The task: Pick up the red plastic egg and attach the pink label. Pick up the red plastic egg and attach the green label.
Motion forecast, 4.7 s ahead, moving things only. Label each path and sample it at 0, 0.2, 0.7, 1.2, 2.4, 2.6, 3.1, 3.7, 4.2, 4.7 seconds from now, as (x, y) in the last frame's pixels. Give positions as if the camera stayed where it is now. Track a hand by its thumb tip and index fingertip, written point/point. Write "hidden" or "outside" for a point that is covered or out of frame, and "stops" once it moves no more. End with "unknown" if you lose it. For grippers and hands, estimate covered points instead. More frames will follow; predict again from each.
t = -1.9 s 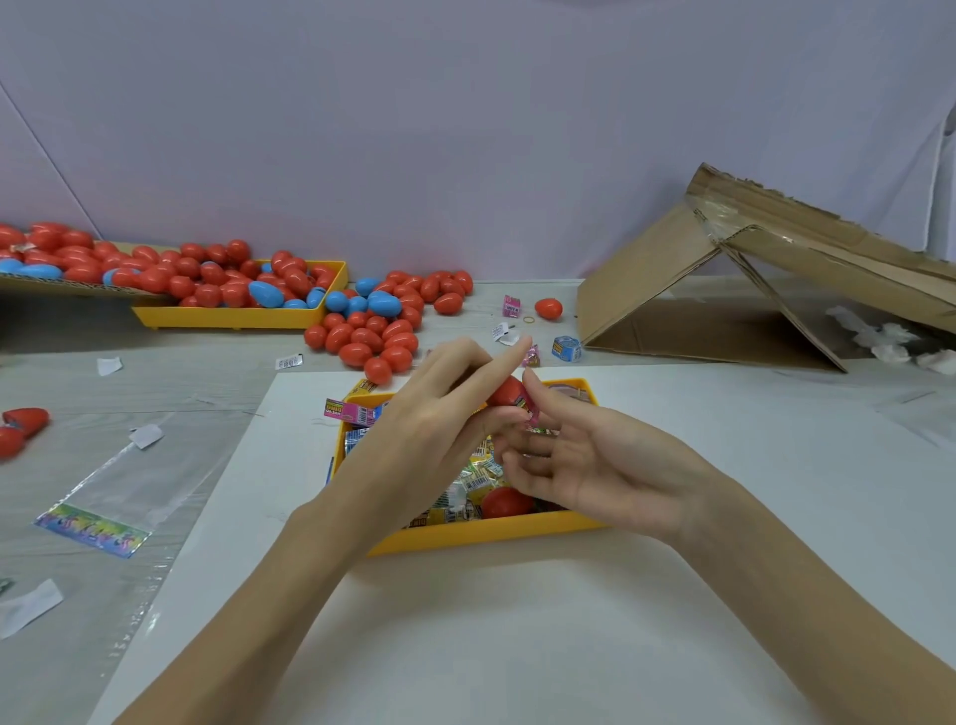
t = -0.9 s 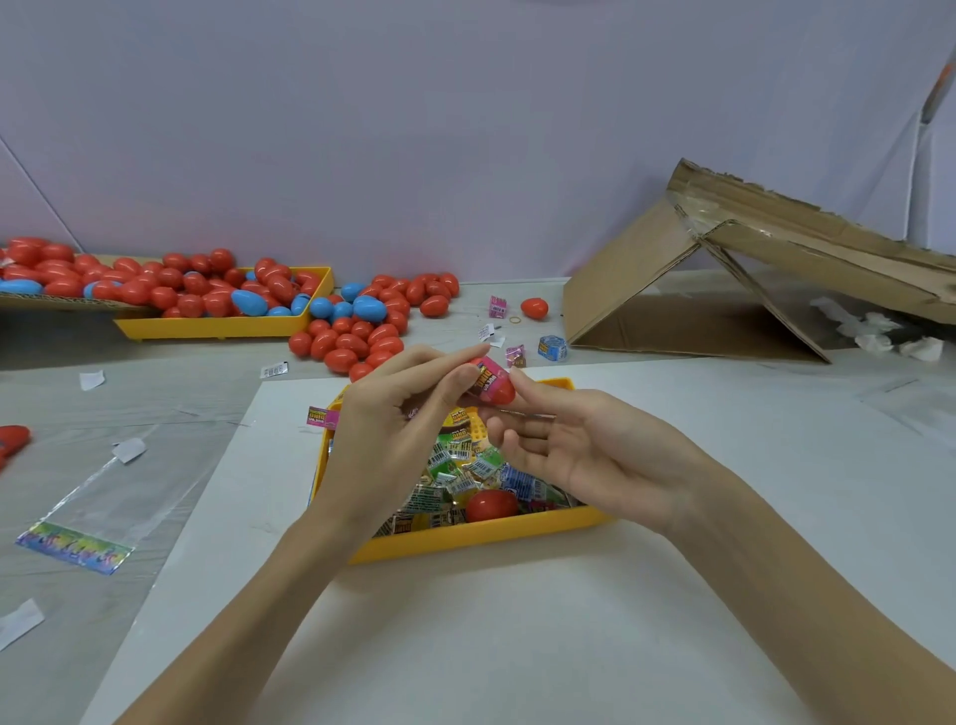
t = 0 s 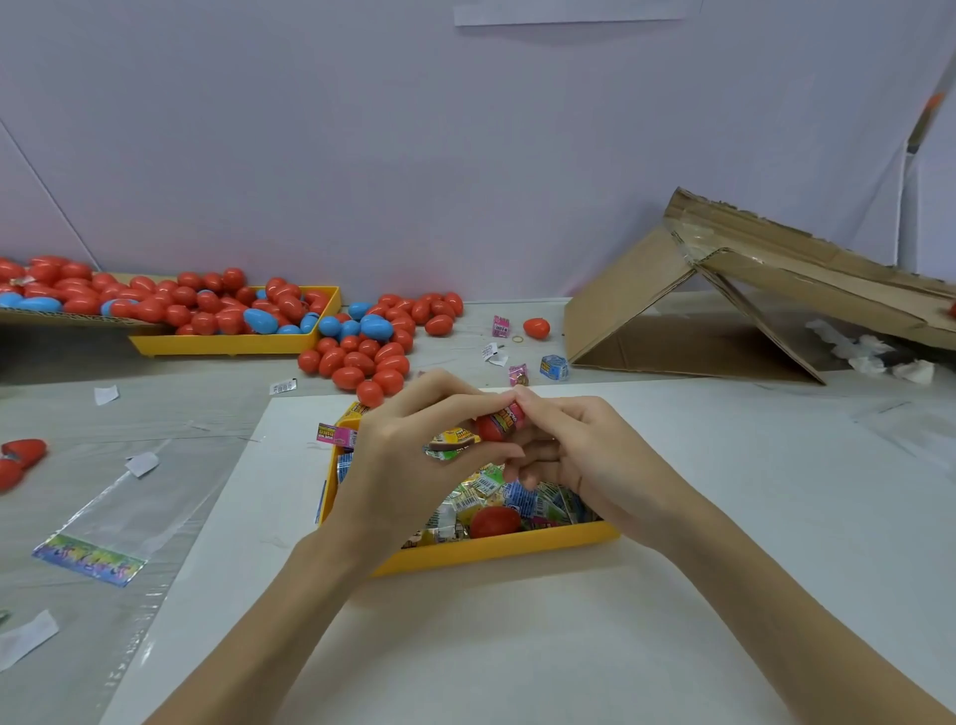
red plastic egg: (497, 423) (492, 414) (609, 261) (757, 232) hidden hidden hidden hidden hidden hidden
pink label sleeve: (508, 419) (497, 412) (598, 260) (757, 230) hidden hidden hidden hidden hidden hidden
red plastic egg: (536, 327) (536, 327) (536, 327) (536, 327) (441, 395) (453, 395) (455, 415) (484, 417) stops
green label sleeve: hidden hidden hidden hidden hidden hidden hidden (510, 380) (492, 389) (495, 390)
left hand: (511, 444)/(501, 387) (508, 438)/(491, 380) (481, 410)/(483, 376) (444, 406)/(432, 411) (450, 401)/(445, 380) (436, 372)/(445, 368) (446, 386)/(459, 390) (475, 414)/(487, 387) (473, 414)/(481, 388) (471, 403)/(478, 386)
right hand: (518, 384)/(481, 429) (512, 386)/(483, 415) (597, 275)/(602, 245) (546, 289)/(534, 281) (491, 476)/(477, 458) (485, 473)/(478, 465) (478, 482)/(493, 468) (515, 375)/(521, 388) (497, 387)/(503, 392) (505, 371)/(500, 386)

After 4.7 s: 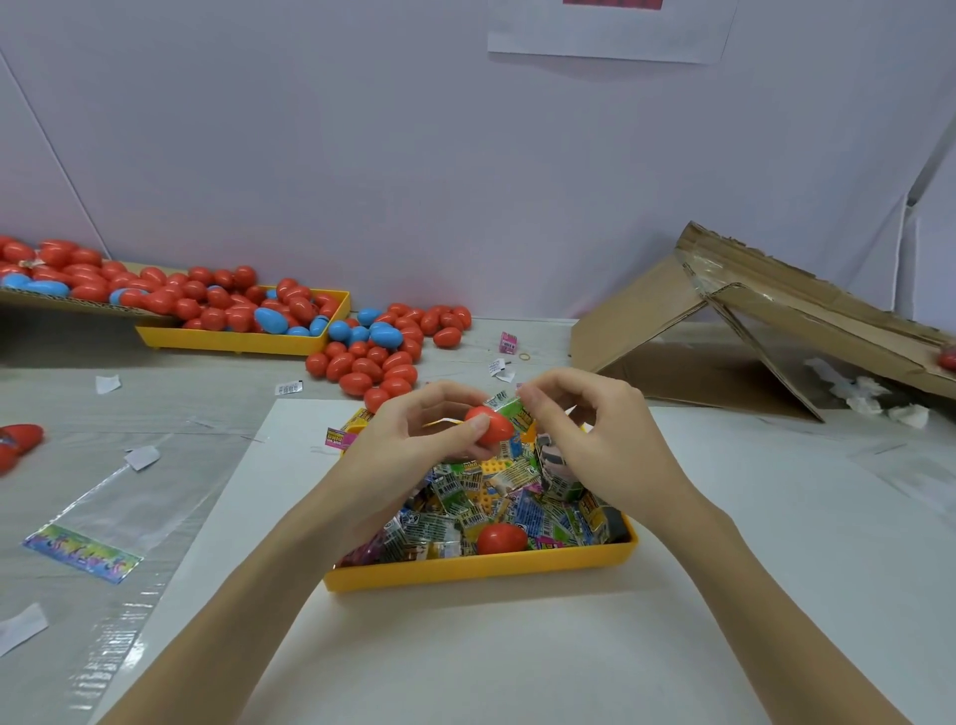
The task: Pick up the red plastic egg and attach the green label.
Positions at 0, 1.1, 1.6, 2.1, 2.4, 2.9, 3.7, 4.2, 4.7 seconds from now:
red plastic egg: (488, 426) (493, 422) (494, 425) (494, 424) (494, 423) (480, 403) (483, 411) (489, 422) (489, 414)
green label sleeve: (511, 407) (513, 402) (515, 405) (515, 405) (515, 405) (502, 385) (504, 395) (512, 408) (511, 402)
left hand: (489, 417)/(494, 402) (491, 429)/(502, 388) (493, 429)/(503, 388) (494, 425)/(501, 398) (494, 421)/(498, 401) (487, 403)/(476, 384) (499, 426)/(479, 389) (510, 443)/(498, 384) (502, 438)/(493, 386)
right hand: (523, 389)/(516, 403) (524, 400)/(512, 413) (524, 396)/(510, 418) (523, 398)/(509, 421) (521, 399)/(506, 426) (514, 406)/(504, 396) (506, 427)/(496, 409) (511, 417)/(495, 420) (519, 412)/(499, 413)

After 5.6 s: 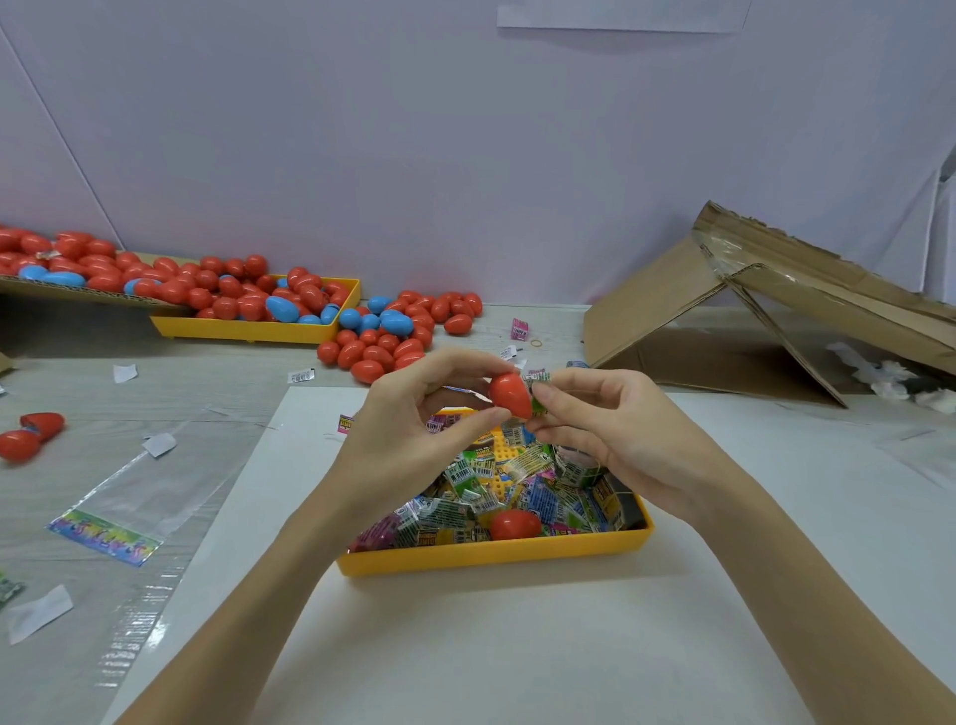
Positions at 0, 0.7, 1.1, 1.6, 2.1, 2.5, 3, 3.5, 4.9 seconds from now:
red plastic egg: (511, 395) (508, 404) (510, 402) (494, 376) (511, 396) (505, 395) (502, 399) (510, 403) (516, 390)
green label sleeve: (535, 389) (528, 392) (537, 388) (525, 369) (536, 382) (533, 382) (528, 415) (531, 416) (525, 389)
left hand: (506, 414)/(506, 364) (511, 416)/(513, 371) (514, 417)/(509, 367) (496, 383)/(498, 347) (514, 412)/(510, 364) (509, 406)/(507, 359) (533, 429)/(511, 376) (510, 418)/(507, 375) (508, 411)/(515, 362)
right hand: (538, 388)/(517, 392) (533, 388)/(508, 404) (534, 413)/(511, 410) (552, 364)/(515, 398) (530, 394)/(507, 404) (528, 397)/(499, 404) (518, 392)/(492, 413) (515, 390)/(492, 414) (534, 371)/(502, 390)

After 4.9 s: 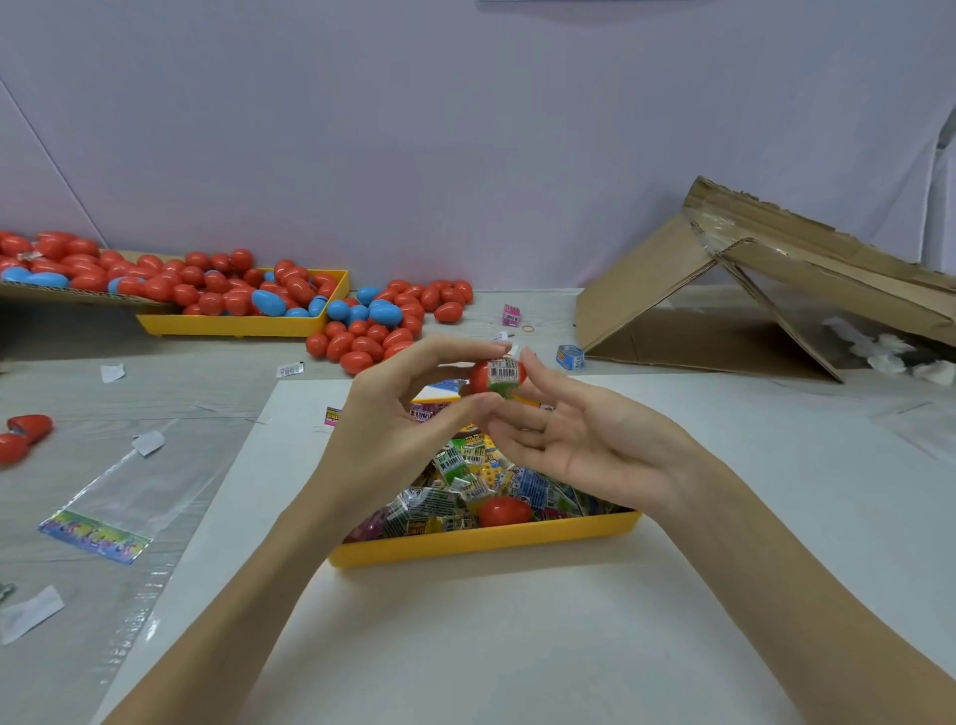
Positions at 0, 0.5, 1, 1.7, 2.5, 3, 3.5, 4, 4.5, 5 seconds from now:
red plastic egg: (494, 375) (492, 383) (496, 385) (482, 372) (703, 306) (841, 265) hidden hidden hidden hidden
green label sleeve: (503, 374) (504, 380) (507, 382) (481, 370) (705, 306) (844, 266) hidden hidden hidden hidden
red plastic egg: (448, 312) (448, 312) (448, 312) (448, 312) (448, 312) (433, 308) (451, 325) (469, 388) (403, 355) (420, 386)
left hand: (492, 398)/(497, 347) (491, 407)/(480, 349) (497, 406)/(485, 356) (491, 400)/(483, 349) (482, 420)/(481, 416) (479, 420)/(477, 412) (451, 392)/(446, 337) (482, 408)/(485, 371) (434, 359)/(423, 331) (424, 368)/(442, 352)
right hand: (516, 355)/(486, 376) (508, 364)/(478, 376) (526, 362)/(501, 377) (496, 372)/(499, 369) (679, 223)/(669, 212) (466, 321)/(430, 302) (449, 337)/(451, 319) (457, 383)/(471, 388) (444, 459)/(460, 452) (491, 403)/(485, 403)

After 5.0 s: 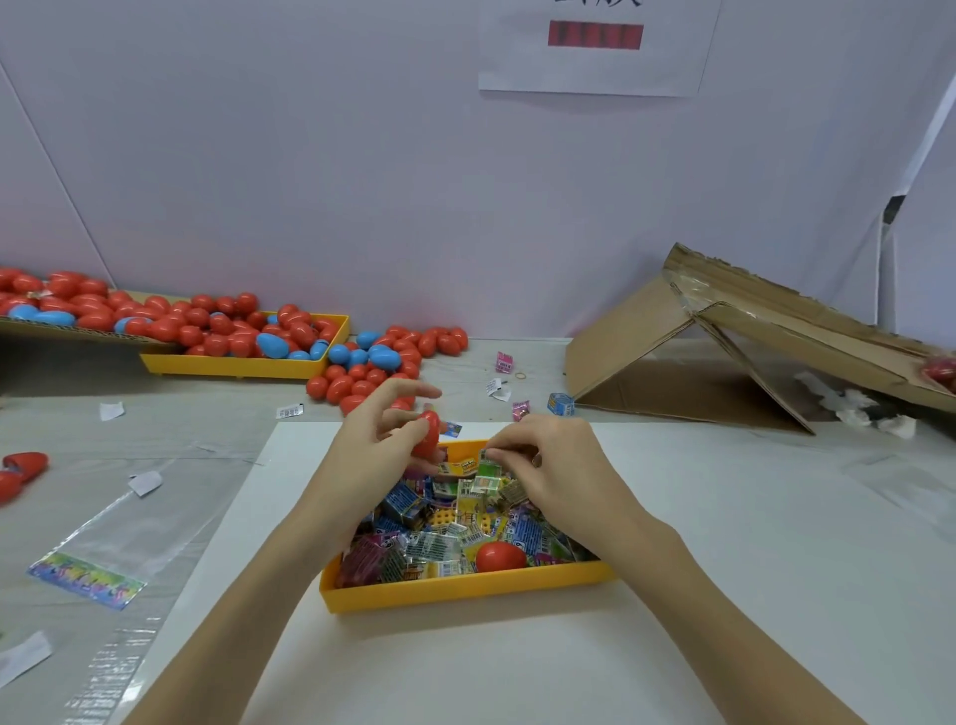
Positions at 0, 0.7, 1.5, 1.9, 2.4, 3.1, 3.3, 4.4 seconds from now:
red plastic egg: (426, 433) (439, 443) (478, 437) (487, 435) (484, 431) (480, 432) (481, 431) (473, 432)
green label sleeve: (488, 468) (482, 433) (505, 403) (512, 403) (509, 417) (506, 424) stops
left hand: (425, 414)/(443, 400) (483, 439)/(468, 443) (481, 419)/(489, 405) (481, 426)/(495, 395) (478, 418)/(496, 394) (475, 412)/(495, 400) (476, 415)/(493, 402) (475, 411)/(487, 402)
right hand: (488, 449)/(482, 449) (479, 434)/(475, 435) (509, 410)/(506, 403) (516, 403)/(510, 404) (517, 400)/(502, 412) (513, 406)/(496, 417) (512, 411)/(495, 422) (528, 387)/(501, 422)

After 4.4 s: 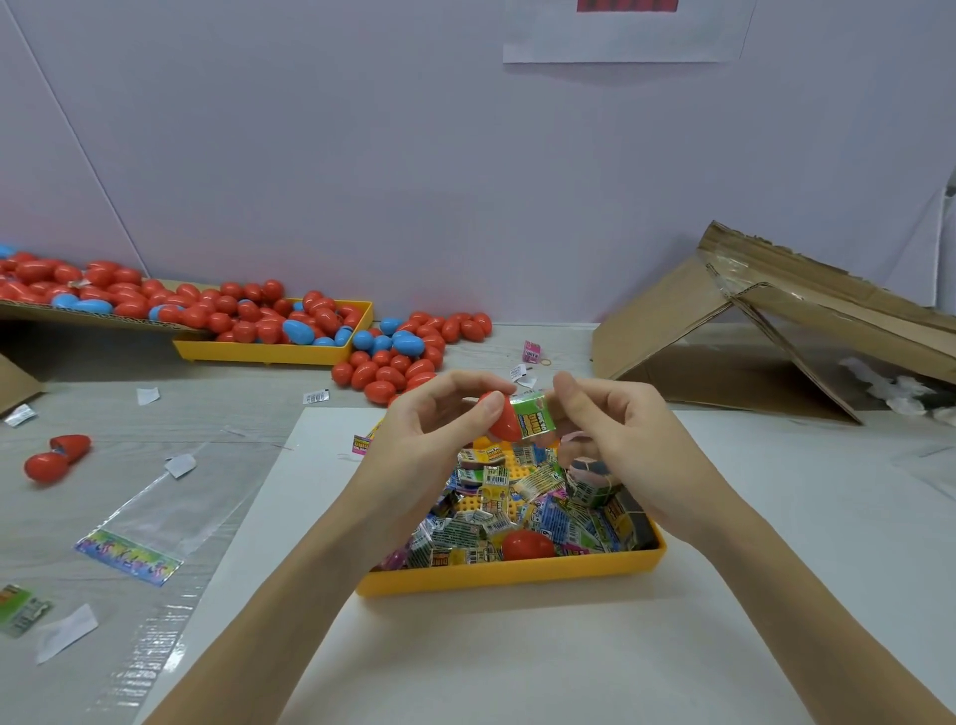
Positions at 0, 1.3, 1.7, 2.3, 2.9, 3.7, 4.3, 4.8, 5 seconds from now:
red plastic egg: (502, 419) (492, 404) (494, 397) (498, 401) (503, 409) (515, 416) (531, 419) (519, 405) (519, 405)
green label sleeve: (533, 416) (519, 395) (525, 388) (527, 390) (528, 393) (532, 425) (533, 419) (519, 403) (511, 405)
left hand: (502, 397)/(513, 388) (503, 398)/(502, 380) (509, 397)/(506, 372) (515, 416)/(511, 377) (526, 432)/(505, 385) (518, 432)/(516, 361) (509, 425)/(518, 374) (508, 418)/(510, 374) (512, 432)/(507, 379)
right hand: (557, 373)/(528, 408) (524, 416)/(509, 405) (520, 414)/(497, 402) (524, 416)/(506, 403) (529, 421)/(508, 413) (527, 413)/(500, 427) (531, 407)/(491, 446) (538, 393)/(499, 418) (536, 397)/(482, 420)

